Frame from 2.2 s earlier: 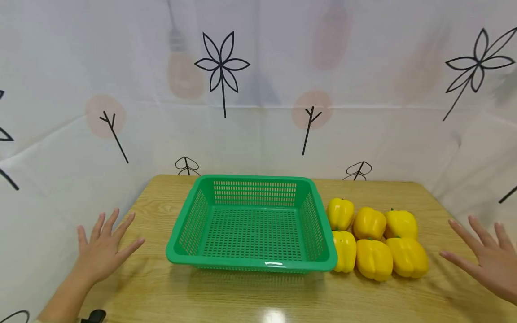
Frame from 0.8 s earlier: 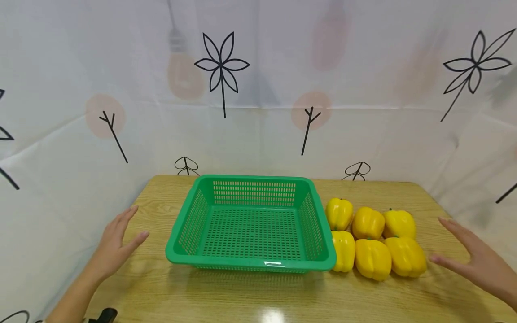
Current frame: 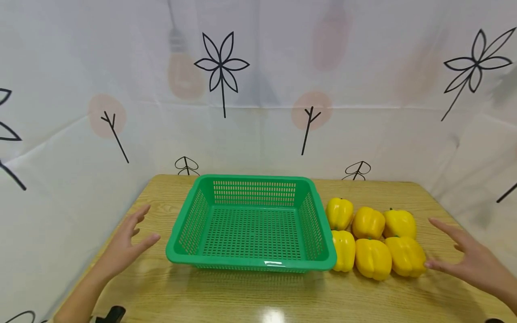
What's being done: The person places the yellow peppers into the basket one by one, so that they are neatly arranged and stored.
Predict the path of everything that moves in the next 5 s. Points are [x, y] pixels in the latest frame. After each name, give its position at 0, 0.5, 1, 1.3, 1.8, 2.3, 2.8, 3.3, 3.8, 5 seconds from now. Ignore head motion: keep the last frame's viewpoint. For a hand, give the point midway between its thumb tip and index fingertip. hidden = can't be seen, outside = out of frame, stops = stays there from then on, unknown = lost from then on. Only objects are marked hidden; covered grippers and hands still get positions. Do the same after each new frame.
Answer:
yellow bell pepper: [406, 257] [406, 257] [406, 257] [406, 257] [406, 257] [406, 256] [406, 257] [405, 253] [405, 249] [399, 230]
left hand: [160, 219] [168, 222] [175, 225] [178, 227] [181, 232] stops
right hand: [436, 240] [429, 242] [422, 246] [419, 248] [413, 253] [411, 258] [412, 259] [410, 255] [412, 251] [408, 235]

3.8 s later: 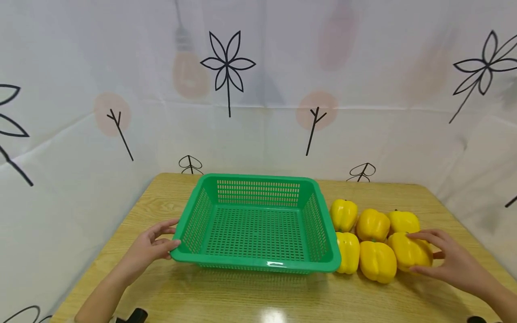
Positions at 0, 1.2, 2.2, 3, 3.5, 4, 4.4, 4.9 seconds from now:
yellow bell pepper: [410, 252] [405, 234] [383, 219] [364, 207] [350, 200] [335, 193] [324, 189] [309, 186]
right hand: [418, 255] [414, 239] [393, 221] [374, 209] [359, 202] [345, 195] [333, 191] [317, 187]

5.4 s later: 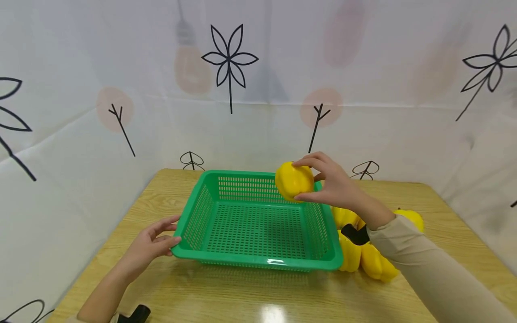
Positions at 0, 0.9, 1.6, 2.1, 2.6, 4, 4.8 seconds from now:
yellow bell pepper: [295, 181] [266, 184] [246, 185] [238, 192] [236, 203] [222, 204] [223, 204]
right hand: [302, 182] [270, 184] [249, 186] [241, 193] [239, 204] [230, 204] [232, 196]

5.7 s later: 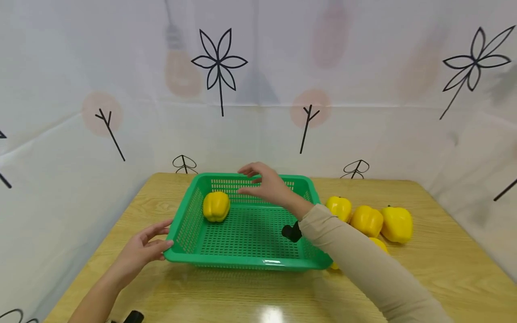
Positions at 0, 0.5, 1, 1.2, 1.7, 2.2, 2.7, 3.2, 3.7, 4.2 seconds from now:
right hand: [245, 183] [261, 176] [280, 169] [287, 169] [304, 168] [323, 166] [337, 169] [353, 174] [366, 182] [370, 189]

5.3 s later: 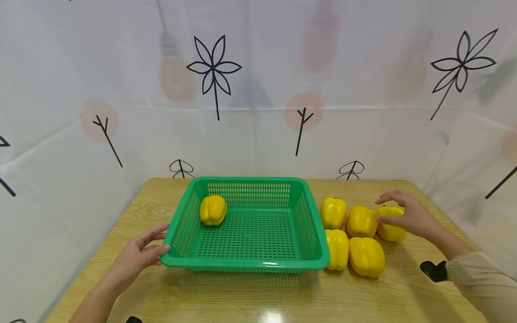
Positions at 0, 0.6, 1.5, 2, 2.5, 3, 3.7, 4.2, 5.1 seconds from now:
yellow bell pepper: [392, 224] [392, 224] [390, 223] [391, 220] [399, 212] [403, 205] [392, 199] [382, 195] [367, 190]
right hand: [385, 213] [394, 225] [396, 229] [399, 227] [408, 219] [411, 213] [401, 207] [391, 203] [376, 197]

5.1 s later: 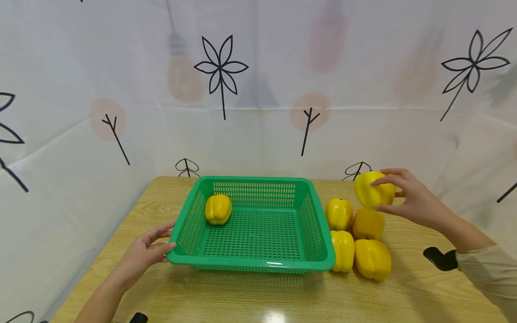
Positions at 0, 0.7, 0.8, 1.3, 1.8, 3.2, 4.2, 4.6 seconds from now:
yellow bell pepper: [375, 190] [351, 184] [347, 183] [332, 182] [314, 181] [267, 182] [249, 201] [246, 211]
right hand: [383, 199] [360, 192] [356, 191] [339, 189] [323, 187] [273, 188] [252, 207] [250, 215]

